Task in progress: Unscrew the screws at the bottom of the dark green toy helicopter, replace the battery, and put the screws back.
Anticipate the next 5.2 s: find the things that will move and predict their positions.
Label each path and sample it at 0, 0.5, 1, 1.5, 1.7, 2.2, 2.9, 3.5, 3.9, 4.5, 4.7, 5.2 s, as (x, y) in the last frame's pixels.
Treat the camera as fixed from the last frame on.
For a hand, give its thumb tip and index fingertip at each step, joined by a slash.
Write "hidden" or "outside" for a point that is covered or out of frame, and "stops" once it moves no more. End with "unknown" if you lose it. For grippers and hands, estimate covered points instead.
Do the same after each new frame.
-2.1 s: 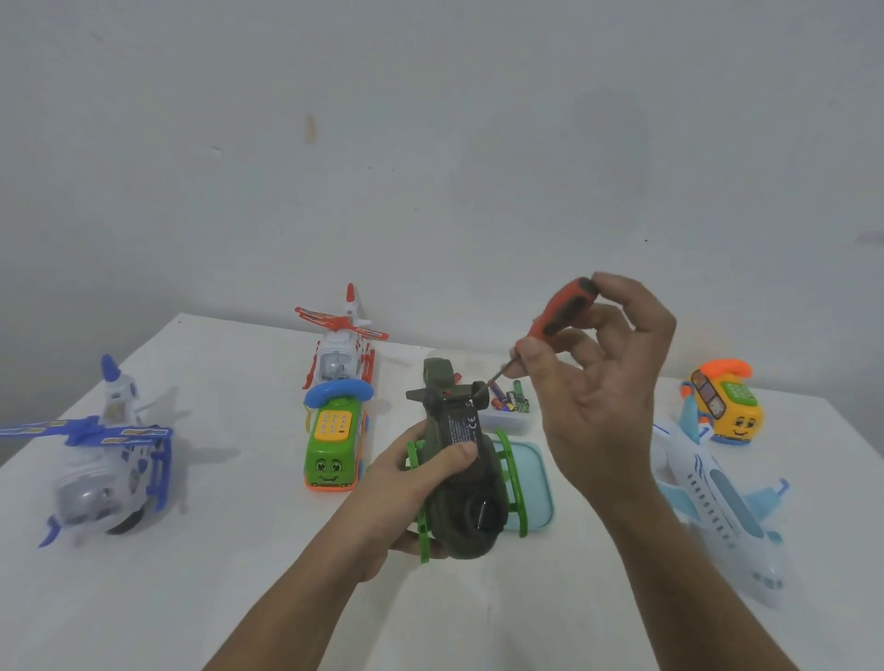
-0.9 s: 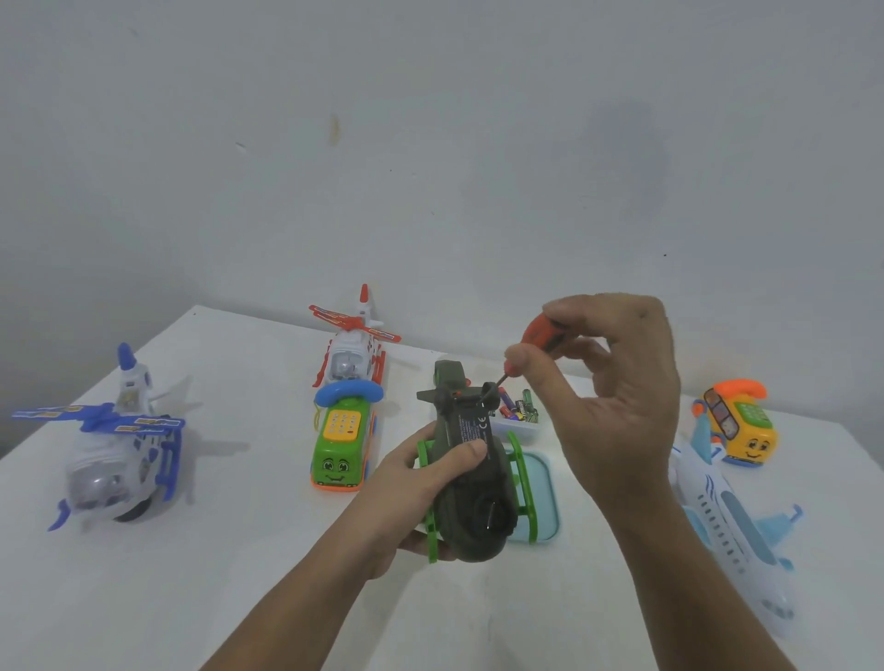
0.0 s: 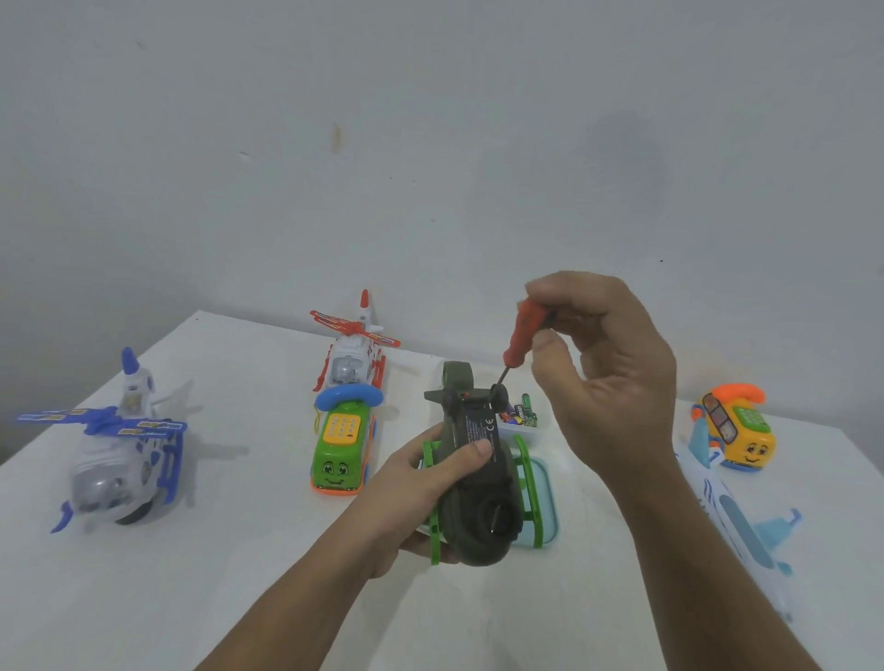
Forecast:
dark green toy helicopter: (477, 476) (478, 479) (480, 479) (479, 479) (478, 480) (479, 482) (482, 481) (486, 470) (495, 466) (515, 463) (519, 460) (540, 471)
red-handled screwdriver: (519, 343) (518, 345) (519, 348) (528, 343) (521, 347) (526, 346) (545, 341) (565, 347) (563, 329) (624, 339) (652, 366) (639, 365)
left hand: (489, 441)/(478, 427) (491, 445)/(481, 431) (492, 447)/(483, 435) (493, 445)/(479, 431) (492, 446)/(478, 432) (492, 448)/(481, 435) (463, 422)/(492, 443) (465, 415)/(488, 429) (479, 412)/(492, 418) (510, 413)/(518, 422) (530, 426)/(523, 427) (552, 444)/(548, 434)
right hand: (539, 334)/(532, 293) (544, 332)/(529, 290) (514, 335)/(527, 294) (515, 332)/(541, 289) (531, 331)/(527, 289) (513, 338)/(542, 311) (514, 369)/(568, 276) (529, 371)/(597, 301) (532, 355)/(579, 275) (581, 366)/(649, 275) (603, 396)/(679, 303) (593, 387)/(665, 300)

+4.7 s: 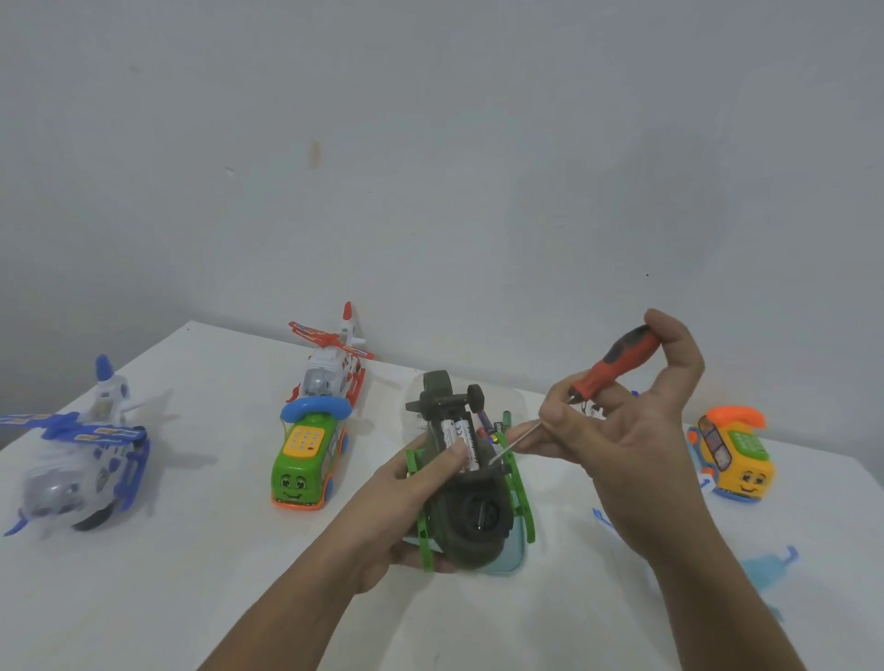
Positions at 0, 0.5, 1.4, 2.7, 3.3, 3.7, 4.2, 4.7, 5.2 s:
dark green toy helicopter: (461, 480) (480, 493) (427, 446) (398, 432) (374, 409) (375, 409) (386, 422) (390, 421) (393, 420)
red-handled screwdriver: (588, 383) (586, 382) (483, 321) (421, 380) (475, 445) (466, 455) (522, 368) (480, 363) (470, 387)
white AA battery: (467, 444) (467, 444) (467, 444) (417, 415) (415, 462) (415, 462) (415, 462) hidden hidden
left hand: (469, 444)/(473, 445) (490, 465)/(495, 454) (428, 410)/(437, 400) (395, 396)/(411, 399) (369, 386)/(389, 377) (370, 388)/(387, 376) (388, 405)/(397, 386) (397, 408)/(407, 387) (397, 404)/(410, 384)
right hand: (539, 414)/(615, 315) (535, 405)/(616, 313) (451, 360)/(492, 264) (394, 391)/(397, 382) (467, 461)/(461, 446) (447, 451)/(444, 453) (506, 355)/(496, 375) (440, 387)/(454, 362) (430, 399)/(431, 387)

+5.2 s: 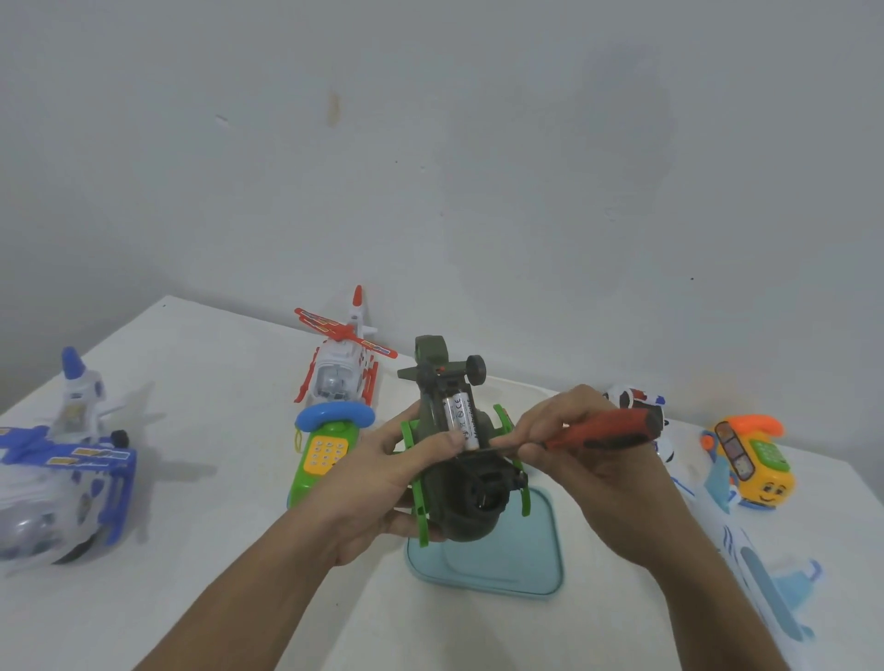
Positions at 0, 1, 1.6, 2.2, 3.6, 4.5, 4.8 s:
dark green toy helicopter: (457, 452) (456, 445) (465, 457) (469, 465) (428, 443) (475, 476) (490, 482)
red-handled screwdriver: (577, 436) (603, 430) (605, 417) (543, 395) (515, 468) (580, 362) (565, 393)
white AA battery: (466, 421) (467, 412) (469, 425) (470, 438) (489, 506) hidden hidden
left hand: (467, 438)/(469, 407) (461, 430)/(460, 405) (474, 444)/(459, 405) (480, 457)/(464, 409) (434, 441)/(421, 394) (477, 468)/(479, 430) (489, 474)/(485, 429)
right hand: (518, 441)/(534, 435) (541, 433)/(566, 421) (543, 416)/(560, 404) (506, 421)/(482, 416) (502, 480)/(509, 500) (543, 382)/(614, 297) (520, 406)/(600, 343)

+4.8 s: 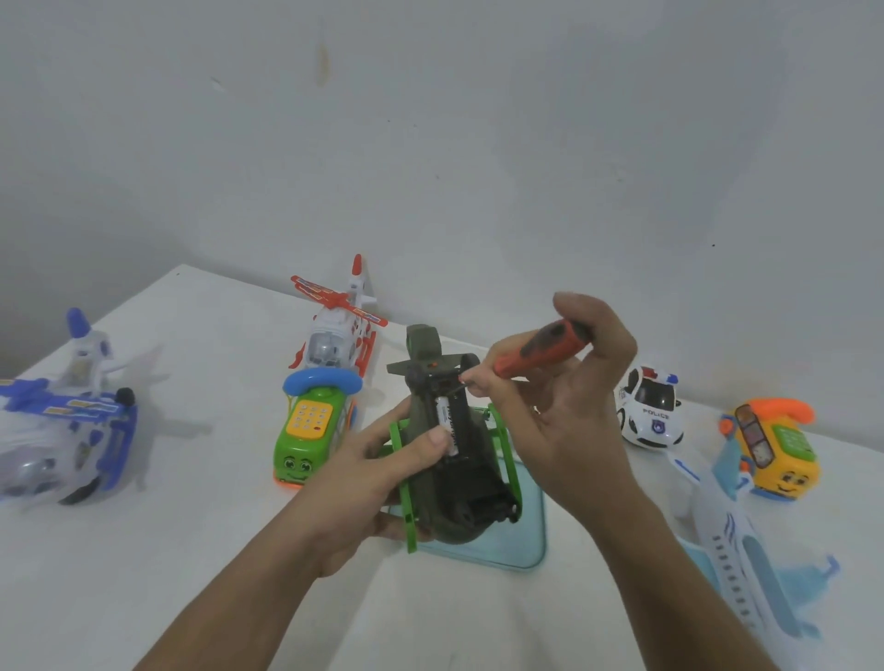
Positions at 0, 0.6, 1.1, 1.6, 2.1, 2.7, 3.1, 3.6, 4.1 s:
dark green toy helicopter: (450, 450) (465, 449) (468, 432) (473, 436) (479, 440) (475, 438) (470, 442) (439, 431) (419, 423)
red-handled screwdriver: (522, 358) (555, 340) (572, 378) (570, 353) (568, 345) (642, 366) (554, 415) (573, 432) (513, 475)
white AA battery: (445, 422) (445, 422) (445, 422) (445, 422) (445, 422) (498, 448) (495, 455) (520, 430) (488, 476)
left hand: (446, 441)/(453, 397) (464, 443)/(459, 393) (468, 426)/(463, 376) (473, 428)/(468, 379) (478, 432)/(470, 381) (474, 430)/(471, 385) (475, 436)/(464, 385) (444, 427)/(432, 381) (421, 417)/(409, 372)
right hand: (483, 373)/(551, 300) (510, 357)/(572, 285) (517, 393)/(603, 318) (519, 362)/(602, 296) (525, 357)/(588, 283) (574, 379)/(663, 279) (489, 429)/(546, 453) (525, 428)/(539, 452) (497, 462)/(508, 488)

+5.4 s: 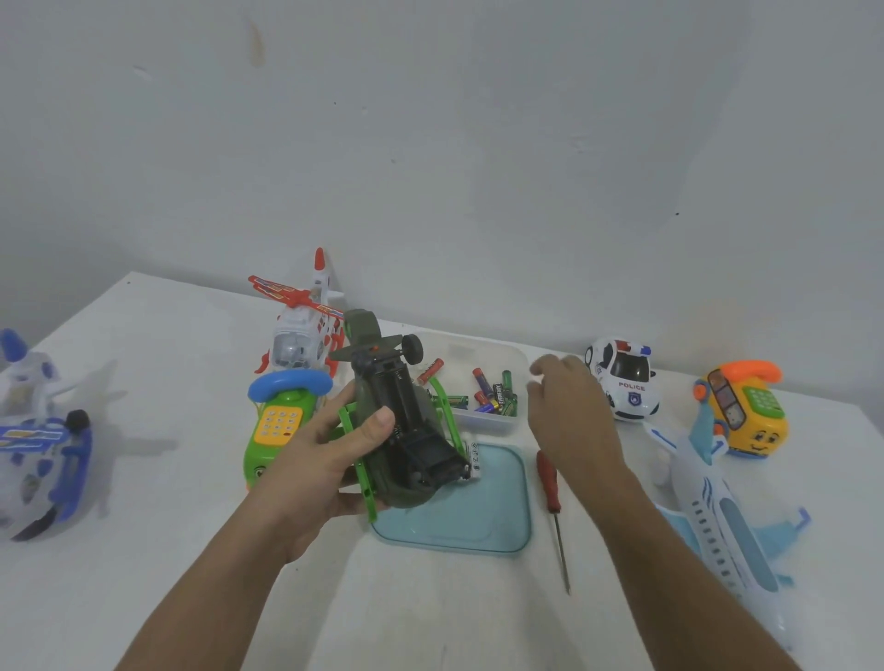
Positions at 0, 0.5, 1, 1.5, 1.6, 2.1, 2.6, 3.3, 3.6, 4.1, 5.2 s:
dark green toy helicopter: (395, 421) (406, 428) (406, 432) (423, 440) (429, 442) (458, 457) (466, 466) (419, 457) (404, 453) (405, 451) (368, 405)
green AA battery: hidden hidden hidden (518, 357) (516, 369) (544, 382) (494, 426) (411, 450) (386, 438) hidden (356, 376)
left hand: (391, 421)/(385, 375) (399, 425)/(394, 380) (399, 429)/(389, 381) (420, 435)/(411, 385) (428, 438)/(417, 388) (456, 454)/(450, 408) (461, 460)/(454, 413) (408, 454)/(415, 402) (395, 451)/(401, 393) (395, 454)/(397, 387) (353, 398)/(364, 367)
right hand: (542, 378)/(536, 370) (494, 381)/(501, 387) (500, 380)/(495, 380) (513, 355)/(506, 348) (514, 369)/(511, 362) (530, 377)/(531, 353) (475, 425)/(483, 408) (413, 427)/(416, 429) (398, 425)/(412, 371) (394, 415)/(418, 368) (429, 363)/(426, 376)

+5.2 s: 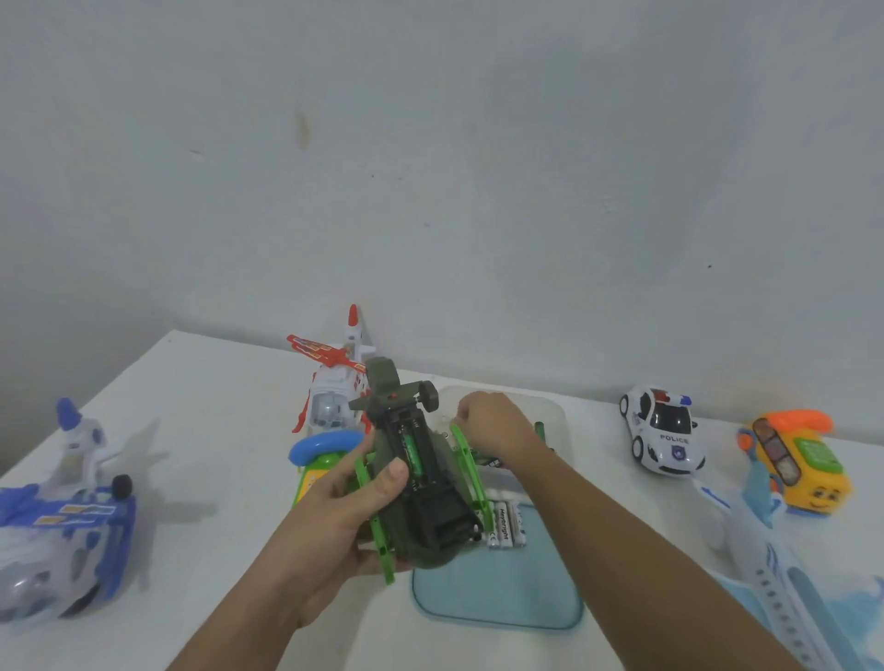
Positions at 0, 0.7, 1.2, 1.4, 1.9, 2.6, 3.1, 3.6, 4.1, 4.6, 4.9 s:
dark green toy helicopter: (417, 476) (437, 485) (448, 505) (447, 505) (451, 507) (459, 503) (440, 487) (435, 486) (440, 489) (455, 492) (457, 494)
red AA battery: hidden (509, 383) (436, 501) (430, 520) (429, 521) (443, 496) (431, 477) stops
green AA battery: hidden hidden hidden hidden hidden hidden hidden hidden (506, 368) (476, 467) (477, 486)
left hand: (404, 471)/(410, 434) (428, 479)/(430, 438) (434, 474)/(448, 455) (433, 480)/(440, 452) (436, 481)/(441, 447) (446, 468)/(455, 444) (427, 459)/(446, 447) (417, 458)/(427, 430) (424, 465)/(437, 439) (446, 464)/(451, 439) (450, 468)/(451, 439)
right hand: (465, 419)/(462, 431) (511, 379)/(507, 353) (442, 478)/(442, 464) (436, 468)/(433, 470) (441, 468)/(447, 468) (460, 461)/(456, 471) (519, 372)/(521, 373) (505, 440)/(498, 442) (506, 377)/(500, 341) (468, 472)/(495, 467) (469, 485)/(489, 480)

